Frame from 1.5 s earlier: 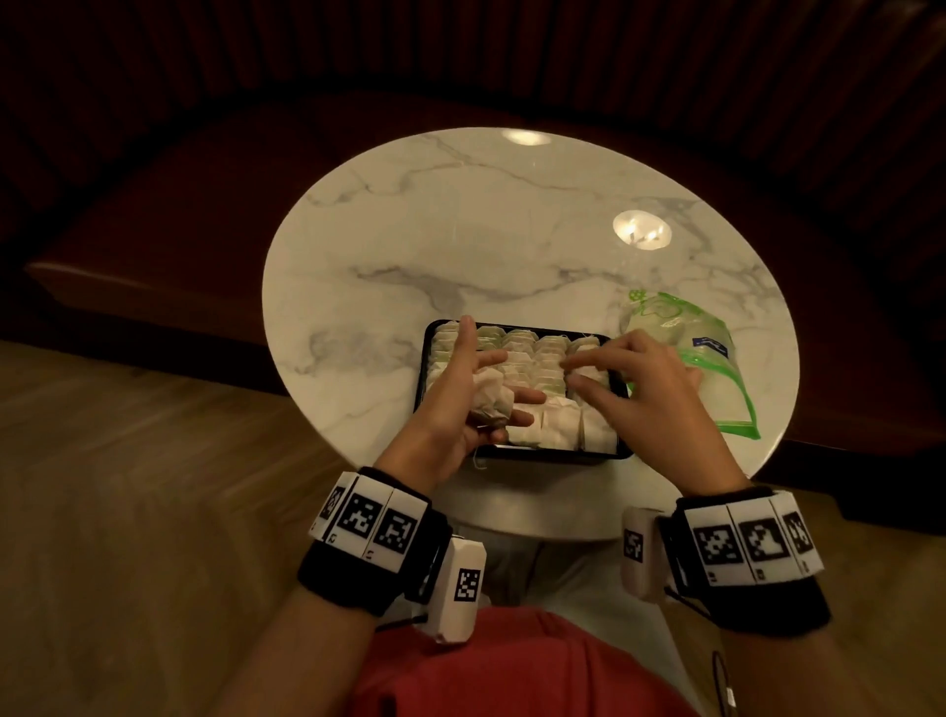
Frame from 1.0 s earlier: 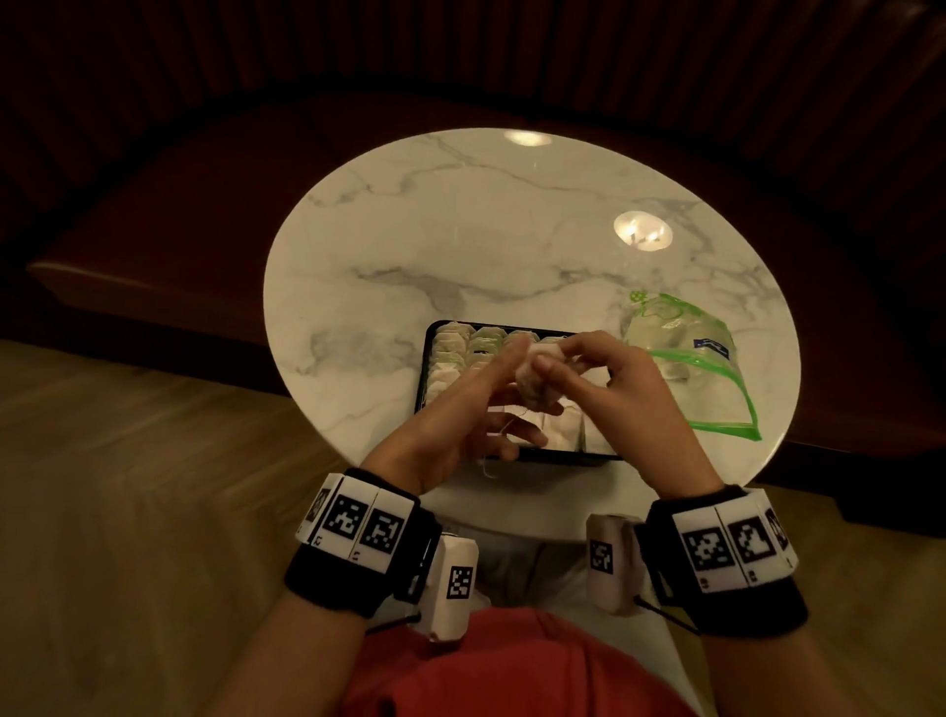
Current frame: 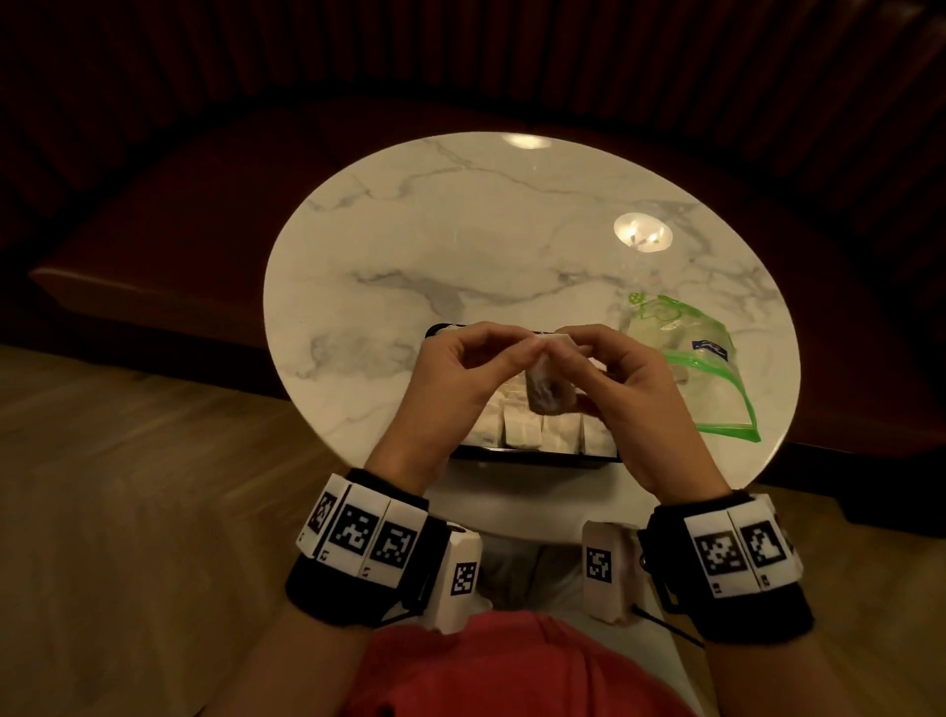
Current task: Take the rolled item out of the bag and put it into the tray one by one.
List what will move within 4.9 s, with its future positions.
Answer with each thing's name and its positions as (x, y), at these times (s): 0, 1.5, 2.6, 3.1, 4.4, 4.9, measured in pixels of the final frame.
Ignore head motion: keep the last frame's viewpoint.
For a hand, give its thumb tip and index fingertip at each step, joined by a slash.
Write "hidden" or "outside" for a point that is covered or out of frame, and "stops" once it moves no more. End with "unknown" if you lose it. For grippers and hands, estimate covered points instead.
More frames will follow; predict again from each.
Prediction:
white tea bag: (548, 375) (556, 341) (528, 343) (513, 366) (509, 364) (521, 360)
left hand: (532, 345)/(538, 337) (530, 353)/(529, 334) (517, 321)/(538, 327) (513, 332)/(531, 335) (506, 329)/(519, 341) (517, 321)/(528, 335)
right hand: (559, 349)/(542, 340) (572, 340)/(560, 332) (546, 355)/(538, 338) (535, 369)/(536, 365) (515, 413)/(508, 425) (500, 448)/(487, 446)

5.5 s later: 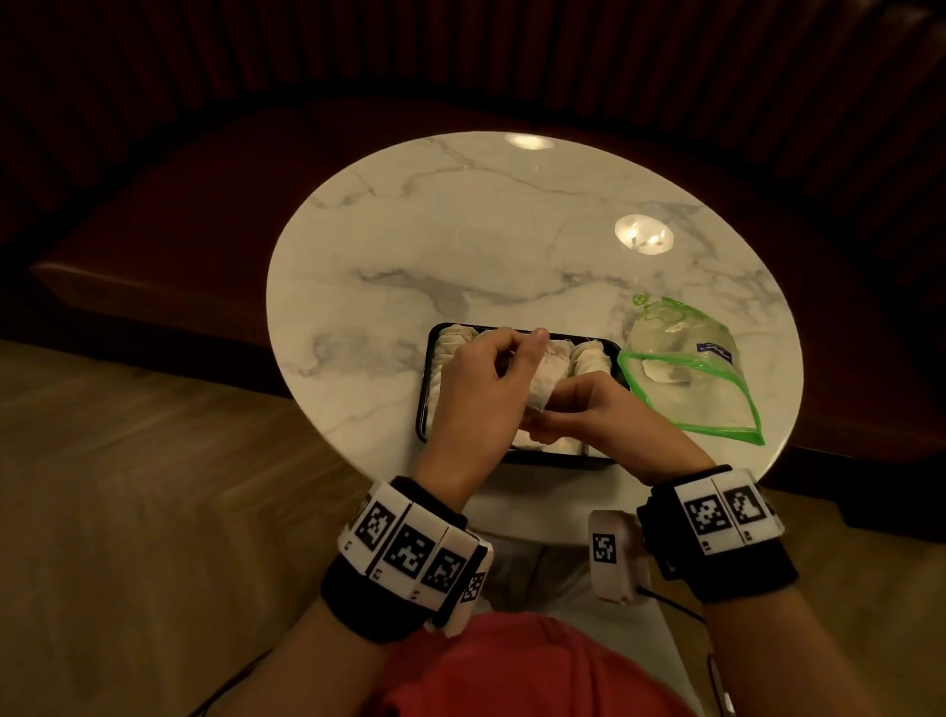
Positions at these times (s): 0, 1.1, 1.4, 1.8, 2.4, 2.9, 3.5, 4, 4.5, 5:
white tea bag: (547, 375) (549, 387) (531, 391) (542, 381) (566, 393) (590, 400) (563, 428) (566, 420) (561, 426) (564, 427)
left hand: (539, 328)/(551, 353) (546, 345)/(550, 373) (527, 341)/(542, 358) (539, 328)/(559, 350) (565, 357)/(583, 357) (464, 357)/(460, 338) (417, 393)/(432, 356) stops
right hand: (524, 420)/(516, 424) (554, 346)/(548, 350) (549, 354)/(532, 351) (630, 282)/(549, 342) (576, 357)/(566, 351) (602, 382)/(596, 384) (558, 406)/(555, 407) (569, 389)/(569, 384) (557, 429)/(557, 396) (547, 434)/(544, 403)

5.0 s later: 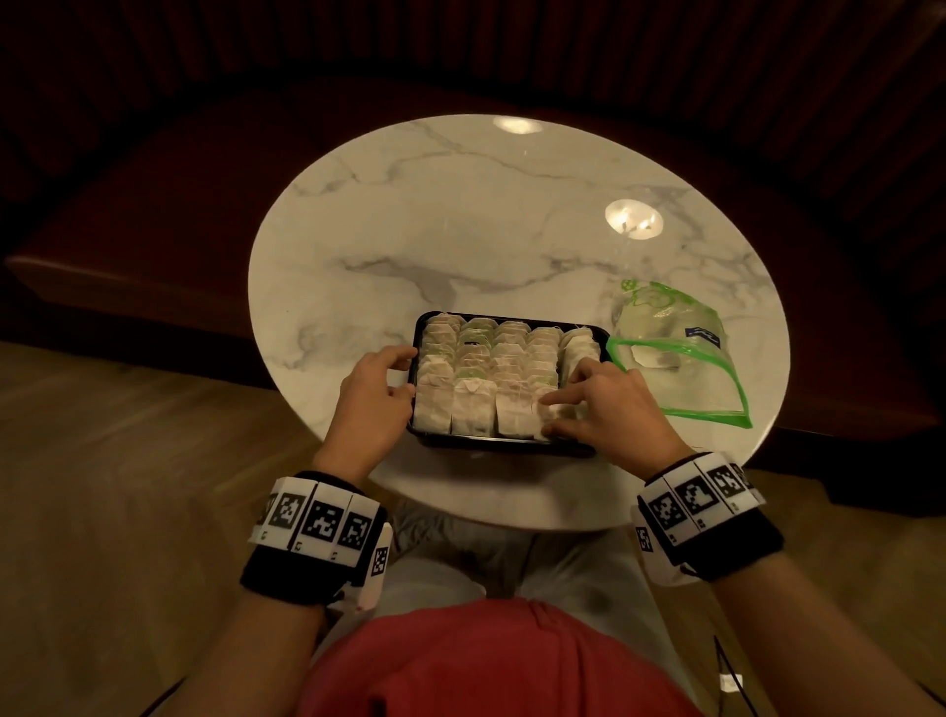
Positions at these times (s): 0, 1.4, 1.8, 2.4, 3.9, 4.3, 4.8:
clear and green zip bag: (678, 353) (683, 340) (681, 338) (680, 337) (687, 338) (691, 335) (706, 324)
left hand: (409, 381)/(416, 344) (649, 388)/(687, 374) (663, 378)/(688, 363) (643, 371)/(684, 356) (648, 375)/(677, 361) (642, 366)/(681, 343) (659, 340)/(684, 313)
right hand: (536, 422)/(533, 391) (654, 393)/(662, 368) (661, 382)/(661, 370) (682, 406)/(676, 400) (651, 383)/(647, 372) (671, 374)/(660, 359) (695, 339)/(686, 329)

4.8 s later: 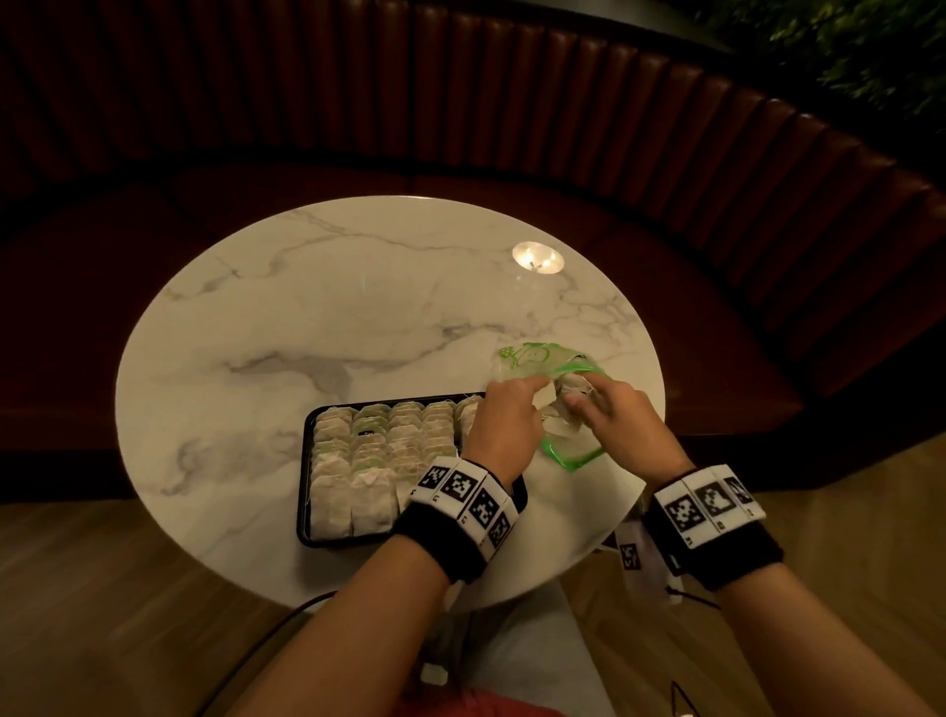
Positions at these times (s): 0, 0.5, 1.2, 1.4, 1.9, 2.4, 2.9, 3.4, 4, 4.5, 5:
clear and green zip bag: (553, 396) (519, 434) stops
white tea bag: (569, 399) (532, 381) (406, 414) (415, 410) (436, 393) (458, 388) (434, 394) (419, 391) (432, 398) (417, 408) (433, 442)
white tea bag: (563, 407) (522, 383) (407, 431) (404, 441) (433, 433) (382, 403) (410, 395) (379, 394) (385, 396) (369, 395) (395, 412)
white tea bag: hidden (513, 392) (426, 441) (403, 454) (417, 466) hidden hidden hidden hidden hidden hidden
left hand: (533, 403)/(552, 373) (472, 345)/(517, 373) (408, 376)/(430, 387) (408, 394)/(427, 389) (439, 406)/(450, 415) (417, 391)/(419, 399) (441, 380)/(451, 394) (404, 370)/(417, 388) (417, 380)/(435, 388) (402, 383)/(407, 399) (426, 406)/(422, 426)
right hand: (566, 394)/(560, 385) (523, 372)/(497, 362) (442, 401)/(432, 391) (448, 383)/(435, 379) (456, 365)/(445, 354) (468, 381)/(469, 383) (446, 401)/(435, 380) (478, 400)/(467, 390) (448, 419)/(429, 428) (477, 418)/(463, 428) (500, 366)/(483, 372)

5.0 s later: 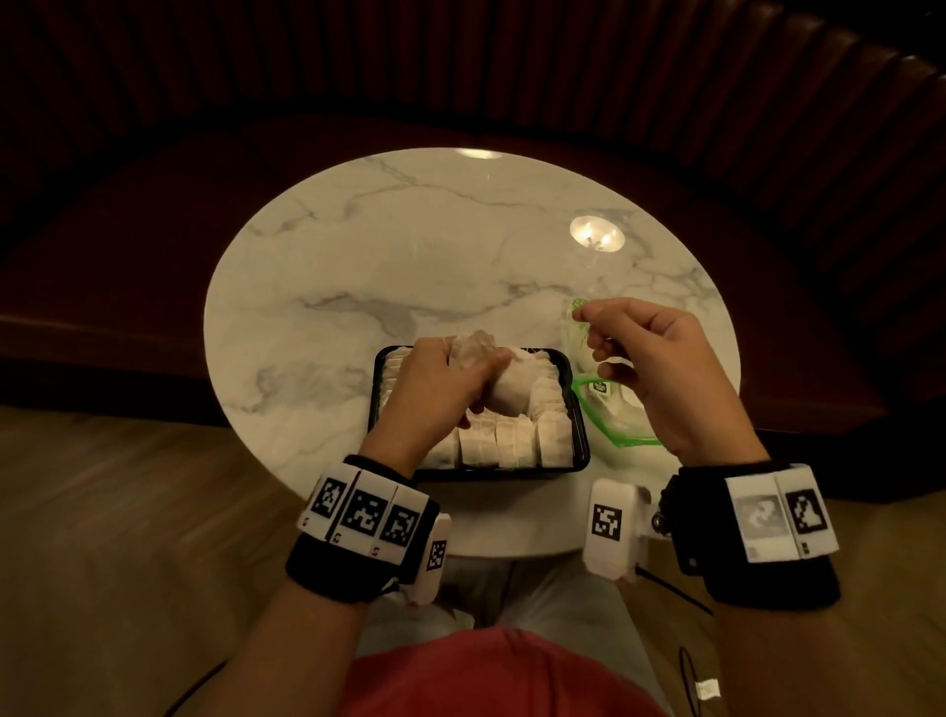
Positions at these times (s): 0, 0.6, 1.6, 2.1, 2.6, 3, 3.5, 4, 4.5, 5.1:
white tea bag: (513, 381) (490, 331) (552, 438) (547, 438) (544, 449) stops
white tea bag: (471, 352) (439, 331) (446, 363) (448, 363) (470, 370) (486, 380) (490, 365) (511, 372) (484, 356) (488, 347)
white tea bag: hidden hidden hidden hidden hidden hidden (468, 369) (455, 362) (434, 344) (438, 336)
left hand: (504, 349)/(496, 370) (471, 298)/(476, 325) (474, 344)/(488, 356) (477, 348)/(491, 357) (496, 347)/(521, 365) (501, 345)/(524, 358) (516, 348)/(526, 365) (491, 339)/(514, 362) (468, 317)/(485, 342) (476, 308)/(492, 331)
right hand: (589, 312)/(570, 317) (504, 453)/(489, 452) (558, 432)/(558, 422) (557, 441)/(558, 395) (492, 371)/(481, 385) (525, 369)/(510, 369) (511, 373)/(501, 370) (533, 368)/(527, 383) (500, 395)/(492, 404) (501, 401)/(487, 417)

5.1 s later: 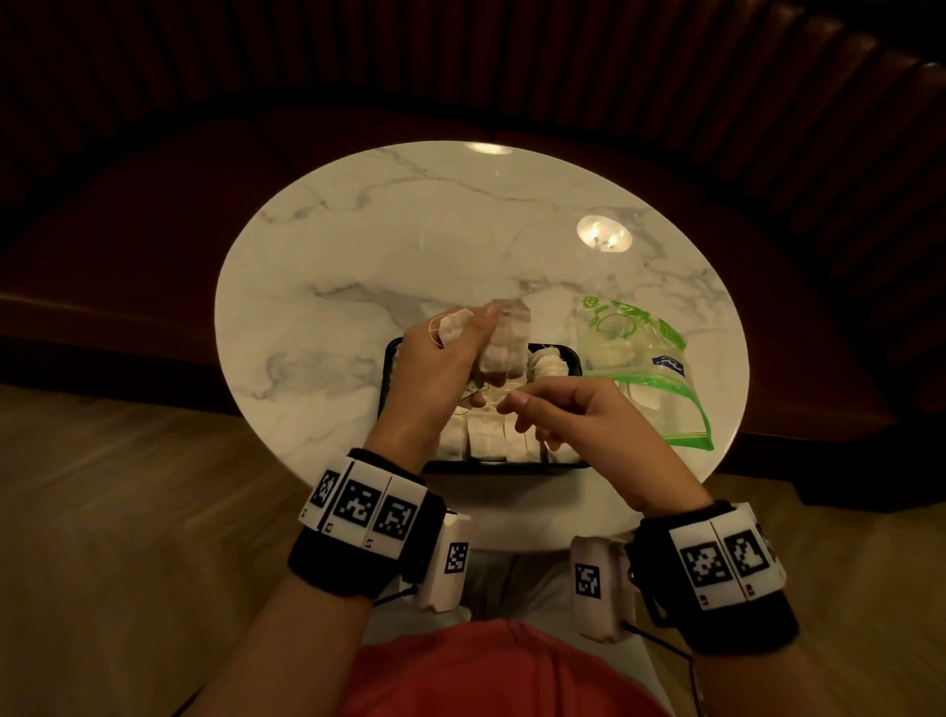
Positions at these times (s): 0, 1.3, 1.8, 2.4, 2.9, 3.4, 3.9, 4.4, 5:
white tea bag: (506, 339) (537, 381) (530, 381) (537, 380) (526, 435) stops
white tea bag: (454, 327) (491, 346) (493, 350) (486, 351) (454, 358) (447, 356) (478, 371) (506, 358) (486, 334)
left hand: (493, 300)/(509, 323) (536, 353)/(524, 374) (526, 350)/(506, 385) (523, 336)/(534, 359) (485, 340)/(506, 364) (471, 325)/(497, 358) (438, 303)/(523, 370) (482, 321)/(508, 368) (454, 327)/(460, 331)
right hand: (514, 394)/(500, 410) (552, 366)/(540, 369) (546, 348)/(548, 346) (557, 343)/(544, 342) (533, 415)/(525, 414) (518, 425)/(518, 416) (514, 358)/(504, 343) (530, 358)/(530, 341) (549, 370)/(553, 360)

